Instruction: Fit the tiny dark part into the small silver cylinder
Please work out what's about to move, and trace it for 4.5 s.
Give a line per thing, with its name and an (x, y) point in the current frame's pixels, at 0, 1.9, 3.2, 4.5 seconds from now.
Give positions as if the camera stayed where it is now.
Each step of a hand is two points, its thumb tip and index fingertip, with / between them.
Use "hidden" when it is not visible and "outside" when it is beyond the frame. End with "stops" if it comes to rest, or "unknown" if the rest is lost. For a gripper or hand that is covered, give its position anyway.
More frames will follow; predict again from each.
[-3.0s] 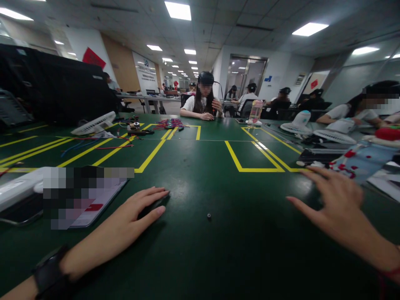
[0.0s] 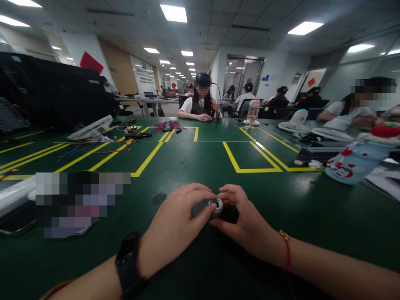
small silver cylinder: (216, 208) (323, 197) (215, 210) (299, 190)
tiny dark part: (217, 203) hidden (216, 202) (208, 218)
left hand: (213, 203)/(219, 200) (165, 216)/(172, 199) (184, 211)/(187, 199) (171, 209)/(178, 197)
right hand: (216, 224)/(219, 191) (332, 188)/(335, 188) (216, 225)/(214, 186) (290, 198)/(293, 178)

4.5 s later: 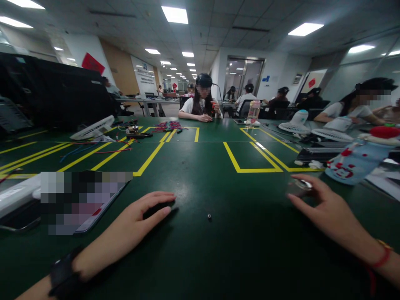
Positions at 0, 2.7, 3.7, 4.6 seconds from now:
small silver cylinder: (299, 189) (319, 192) (217, 210) (333, 197)
tiny dark part: (209, 217) hidden (218, 203) (206, 219)
left hand: (173, 207)/(180, 196) (178, 210)/(183, 201) (207, 204)/(213, 203) (175, 209)/(181, 195)
right hand: (290, 197)/(293, 178) (309, 203)/(310, 184) (219, 223)/(211, 201) (319, 199)/(332, 178)

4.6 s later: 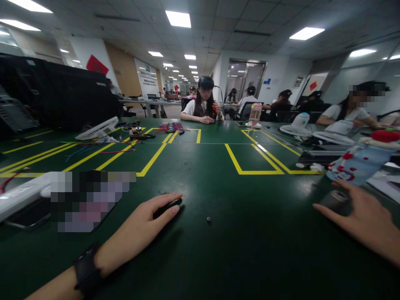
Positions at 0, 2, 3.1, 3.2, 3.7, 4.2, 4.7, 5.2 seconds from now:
small silver cylinder: (336, 201) hidden (201, 206) (201, 204) (209, 217) (216, 233) (211, 221) (218, 234)
tiny dark part: (209, 219) hidden hidden hidden (223, 200) (219, 203) (215, 205) (216, 209)
left hand: (179, 209)/(184, 195) (182, 209)/(187, 198) (203, 216)/(202, 195) (203, 212)/(196, 201) (199, 205)/(223, 239) (210, 220)/(228, 254) (218, 236)/(208, 228) (202, 207)/(211, 207)

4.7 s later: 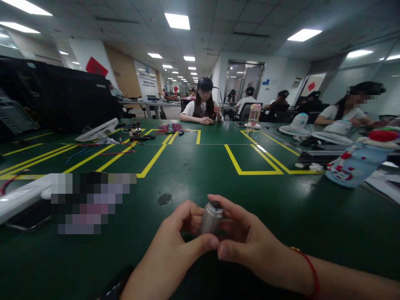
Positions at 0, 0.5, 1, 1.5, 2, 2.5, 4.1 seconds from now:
small silver cylinder: (211, 221) (218, 234) (216, 253) (217, 255) (216, 250) (219, 214) hidden
tiny dark part: (215, 205) (216, 209) (209, 219) (211, 230) (212, 228) (220, 209) (205, 213)
left hand: (218, 236)/(208, 228) (202, 208)/(210, 207) (205, 218)/(208, 224) (207, 224)/(213, 231) (206, 222)/(216, 229) (208, 208)/(216, 202) (156, 202)/(166, 196)
right hand: (222, 255)/(210, 198) (222, 228)/(207, 198) (221, 262)/(208, 236) (222, 266)/(209, 239) (221, 258)/(208, 233) (219, 224)/(215, 205) unknown

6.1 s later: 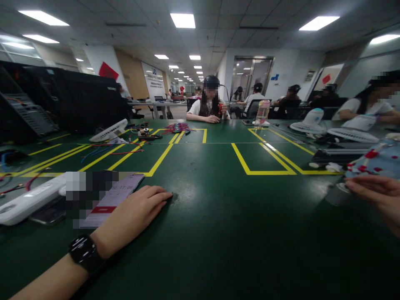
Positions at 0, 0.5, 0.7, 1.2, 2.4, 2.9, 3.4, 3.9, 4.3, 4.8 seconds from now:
small silver cylinder: (338, 194) (338, 194) (338, 194) (233, 213) (272, 190) (346, 199) (346, 199) (346, 199) (347, 199) (226, 207)
tiny dark part: (217, 215) (217, 215) (217, 215) (217, 215) (217, 215) (217, 215) hidden hidden hidden (226, 201)
left hand: (166, 203)/(174, 196) (166, 204)/(174, 197) (166, 204)/(173, 196) (166, 205)/(173, 196) (202, 208)/(209, 197) (179, 196)/(181, 191) (179, 199)/(182, 194) (180, 201)/(182, 196) stops

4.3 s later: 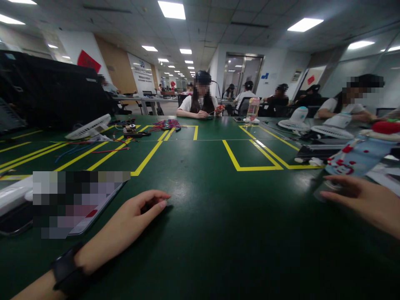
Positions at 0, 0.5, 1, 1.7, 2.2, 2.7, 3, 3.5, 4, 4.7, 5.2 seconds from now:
small silver cylinder: (326, 191) (215, 204) (220, 204) (320, 186) (325, 189) (325, 189) (325, 189) (309, 185) (214, 207) (256, 193) hidden
tiny dark part: hidden (216, 198) (220, 197) (210, 211) hidden hidden hidden hidden (215, 199) (214, 216) (214, 216)
left hand: (167, 202)/(171, 197) (169, 201)/(173, 197) (211, 188)/(214, 189) (155, 195)/(162, 187) (162, 198)/(166, 192) (165, 198)/(168, 195) (163, 198)/(167, 195) (166, 200)/(169, 198) (200, 199)/(206, 195) (208, 210)/(214, 192) (174, 194)/(178, 186)
right hand: (324, 188)/(329, 179) (217, 213)/(207, 188) (222, 217)/(215, 190) (315, 186)/(322, 177) (210, 216)/(206, 211) (329, 176)/(331, 178) (335, 176)/(340, 179) (310, 185)/(308, 174) (213, 218)/(210, 177) (257, 200)/(254, 179) (285, 197)/(290, 171)

